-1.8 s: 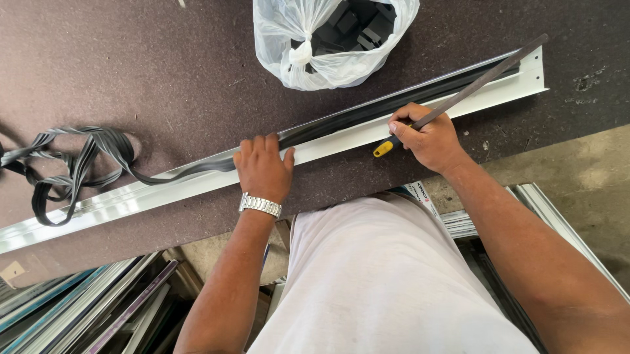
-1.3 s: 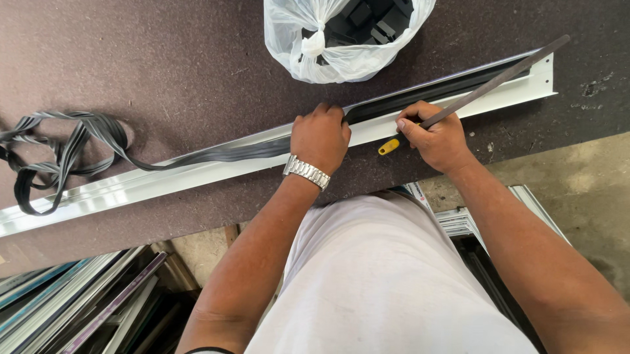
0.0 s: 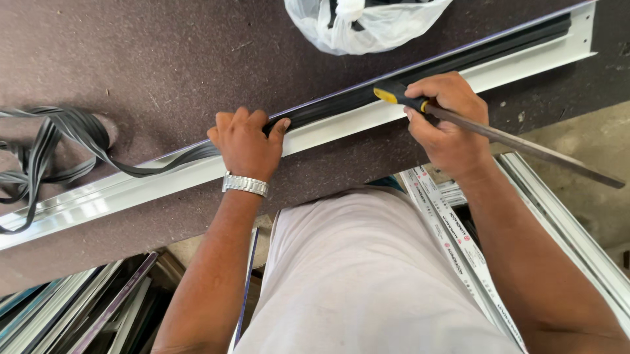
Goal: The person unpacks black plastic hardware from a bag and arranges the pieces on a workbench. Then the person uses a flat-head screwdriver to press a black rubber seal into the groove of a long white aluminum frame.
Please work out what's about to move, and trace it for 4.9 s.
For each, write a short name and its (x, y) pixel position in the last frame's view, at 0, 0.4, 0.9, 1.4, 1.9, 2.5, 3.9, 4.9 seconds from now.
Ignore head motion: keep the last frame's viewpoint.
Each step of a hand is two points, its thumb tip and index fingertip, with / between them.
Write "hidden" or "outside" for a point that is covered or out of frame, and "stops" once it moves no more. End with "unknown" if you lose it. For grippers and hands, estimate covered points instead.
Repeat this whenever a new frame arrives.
long metal file with black and yellow handle: (487, 132) (467, 109) (459, 89) (432, 120) (441, 142) (424, 152) (430, 156) (390, 164)
long white aluminum frame: (261, 149) (253, 151) (237, 171) (231, 173) (230, 171) (230, 172) (230, 170) (219, 179)
black rubber seal strip: (209, 149) (209, 155) (203, 172) (198, 172) (198, 168) (198, 171) (199, 169) (187, 177)
left hand: (287, 124)/(269, 131) (278, 125)/(267, 129) (273, 127)/(261, 131) (268, 132)/(257, 135) (271, 134)/(260, 137) stops
right hand: (411, 111)/(417, 99) (395, 91)/(401, 88) (392, 67)/(392, 71) (373, 88)/(371, 86) (375, 96)/(371, 92) (360, 103)/(359, 106) (368, 103)/(371, 102) (326, 119)/(333, 113)

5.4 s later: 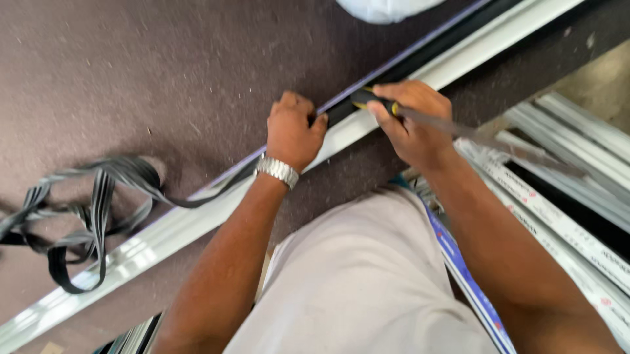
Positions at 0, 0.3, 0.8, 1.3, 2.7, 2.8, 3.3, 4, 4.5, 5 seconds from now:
long metal file with black and yellow handle: (453, 129) (475, 130) (433, 118) (443, 88) (525, 206) (524, 207) (536, 128) (521, 161) (615, 173) (466, 174)
long white aluminum frame: (276, 172) (277, 171) (295, 127) (304, 118) (288, 83) (284, 88) (261, 104) (266, 116) (259, 176) (271, 192)
black rubber seal strip: (247, 171) (251, 170) (288, 98) (313, 71) (274, 67) (275, 69) (251, 84) (250, 97) (268, 143) (278, 167)
left hand: (326, 115)/(318, 117) (330, 112)/(322, 113) (312, 89)/(293, 90) (326, 70)/(294, 75) (273, 82)/(248, 77) (273, 84)/(248, 79) (254, 96)/(230, 92) (261, 106)/(237, 103) (273, 152)/(258, 156) (276, 167)/(271, 154)
right hand: (374, 106)/(388, 97) (385, 100)/(391, 91) (383, 73)/(396, 61) (385, 91)/(391, 75) (491, 206)/(490, 200) (492, 206)/(491, 200) (505, 144)/(497, 145) (503, 171)/(500, 173) (552, 183)/(551, 175) (433, 204)/(432, 199)

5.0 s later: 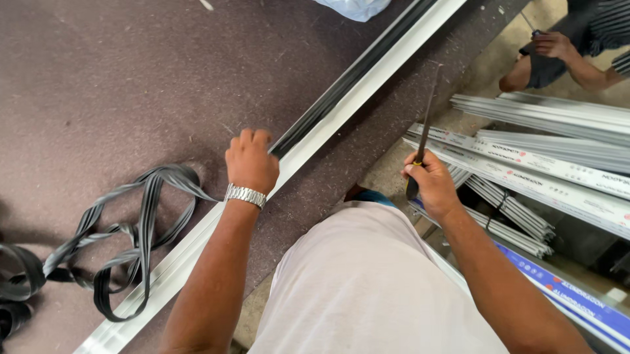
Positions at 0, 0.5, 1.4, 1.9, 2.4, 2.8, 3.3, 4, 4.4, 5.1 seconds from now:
long metal file with black and yellow handle: (425, 133) (454, 134) (402, 103) (391, 109) (399, 119) (396, 104) (380, 129) (400, 119) (384, 120) (400, 125)
long white aluminum frame: (271, 177) (281, 172) (276, 184) (272, 188) (273, 194) (273, 196) stops
black rubber seal strip: (276, 152) (252, 184) (254, 184) (252, 195) (257, 198) (255, 200) (256, 200) (258, 203) (256, 205) (259, 199)
left hand: (274, 152)/(269, 141) (301, 133)/(298, 128) (307, 144)/(303, 143) (305, 147)/(301, 146) (307, 149)/(302, 147) (309, 152)/(303, 148) (309, 151)/(303, 146) (310, 153)/(305, 149) (313, 150)/(307, 147) (311, 154)/(304, 151)
right hand: (409, 167)/(407, 163) (397, 156)/(395, 145) (350, 114)/(350, 105) (347, 105)/(349, 100) (341, 103)/(341, 102) (345, 112)/(346, 110) (338, 121)/(336, 115) (332, 117)/(331, 113) (333, 125)/(332, 122) (330, 125)/(330, 119)

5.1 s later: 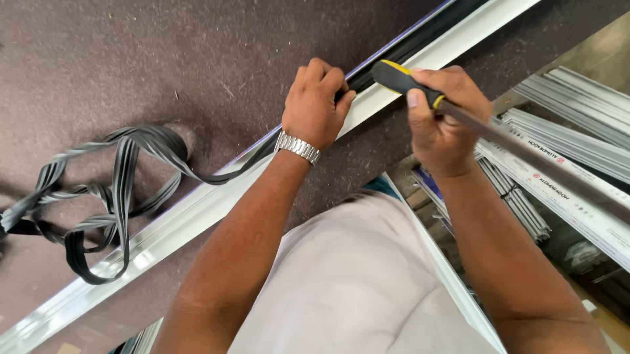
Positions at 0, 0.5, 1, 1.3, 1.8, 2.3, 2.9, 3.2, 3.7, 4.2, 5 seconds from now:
long metal file with black and yellow handle: (497, 136) (476, 149) (506, 112) (528, 79) (566, 61) outside outside outside outside outside outside
long white aluminum frame: (285, 153) (281, 164) (284, 162) (283, 154) (282, 153) (363, 94) (461, 80) (495, 70) (458, 75) (456, 64) (443, 65)
black rubber seal strip: (268, 148) (260, 159) (261, 159) (261, 153) (253, 152) (349, 72) (450, 60) (471, 50) (403, 75) (394, 64) (381, 63)
left hand: (348, 103)/(339, 98) (345, 103)/(337, 99) (347, 103)/(340, 99) (344, 100)/(336, 98) (339, 98)/(331, 96) (354, 105)/(348, 73) (516, 70)/(545, 12) (567, 34)/(569, 4) (393, 86)/(373, 79) (330, 100)/(304, 112) (309, 100)/(289, 110)
right hand: (394, 91)/(397, 79) (378, 100)/(381, 87) (427, 66)/(425, 64) (444, 49)/(444, 44) (474, 25)/(478, 27) (605, 2)/(594, 2) outside outside outside outside outside

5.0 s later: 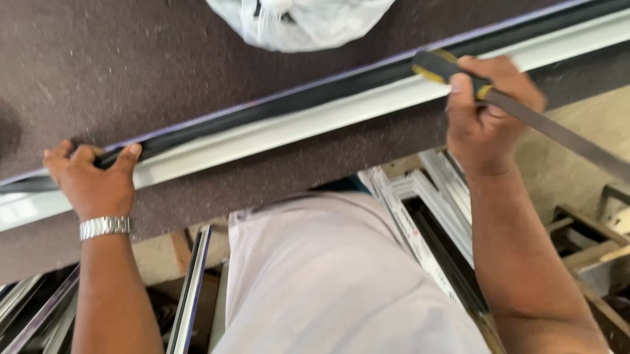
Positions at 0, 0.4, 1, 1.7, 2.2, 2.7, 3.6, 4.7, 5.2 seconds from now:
long metal file with black and yellow handle: (527, 116) (486, 116) (497, 118) (480, 133) (494, 137) (483, 116) (494, 130) (470, 115) (490, 121)
long white aluminum frame: (290, 127) (295, 121) (291, 124) (285, 117) (281, 118) (279, 125) (282, 127) (313, 114) (313, 114)
black rubber seal strip: (226, 121) (229, 119) (225, 122) (217, 115) (212, 114) (205, 125) (222, 122) (220, 115) (220, 115)
knotted white plastic bag of black hardware: (298, 18) (298, 18) (298, 18) (298, 18) (298, 18) (298, 18) (298, 18) outside hidden
left hand: (134, 156)/(109, 166) (132, 154)/(107, 164) (132, 155)/(104, 164) (126, 154)/(100, 165) (122, 151)/(95, 166) (144, 146)/(116, 141) (314, 86)/(295, 78) outside unknown
right hand: (438, 66)/(439, 63) (418, 75)/(424, 70) (417, 84)/(422, 79) (412, 81)/(412, 77) (408, 77)/(412, 71) (401, 76)/(407, 68) (408, 74)/(409, 66) (400, 82)/(404, 66) (419, 87)/(424, 65)

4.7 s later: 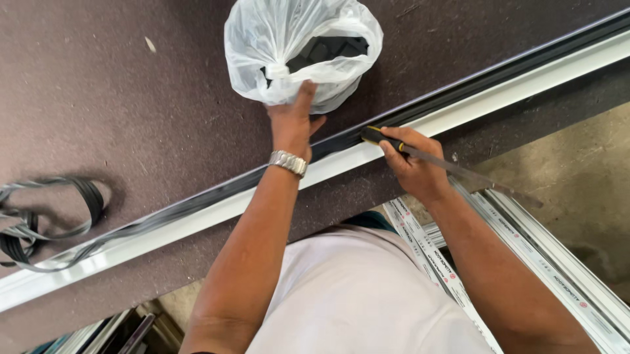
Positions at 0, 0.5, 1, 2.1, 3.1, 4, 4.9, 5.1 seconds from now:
long metal file with black and yellow handle: (445, 164) (466, 168) (484, 167) (470, 145) (458, 140) (456, 152) (417, 150) (401, 154)
long white aluminum frame: (310, 173) (310, 173) (310, 173) (319, 168) (317, 175) (322, 166) (316, 162) (306, 162)
black rubber seal strip: (251, 180) (251, 180) (251, 180) (272, 170) (265, 179) (263, 176) (253, 174) (249, 169)
right hand: (383, 144)/(385, 133) (400, 146)/(402, 130) (410, 142)/(411, 130) (391, 123)/(392, 116) (378, 129)/(381, 121) (391, 121)/(392, 114) (365, 133)/(368, 124) (354, 135)/(358, 124)

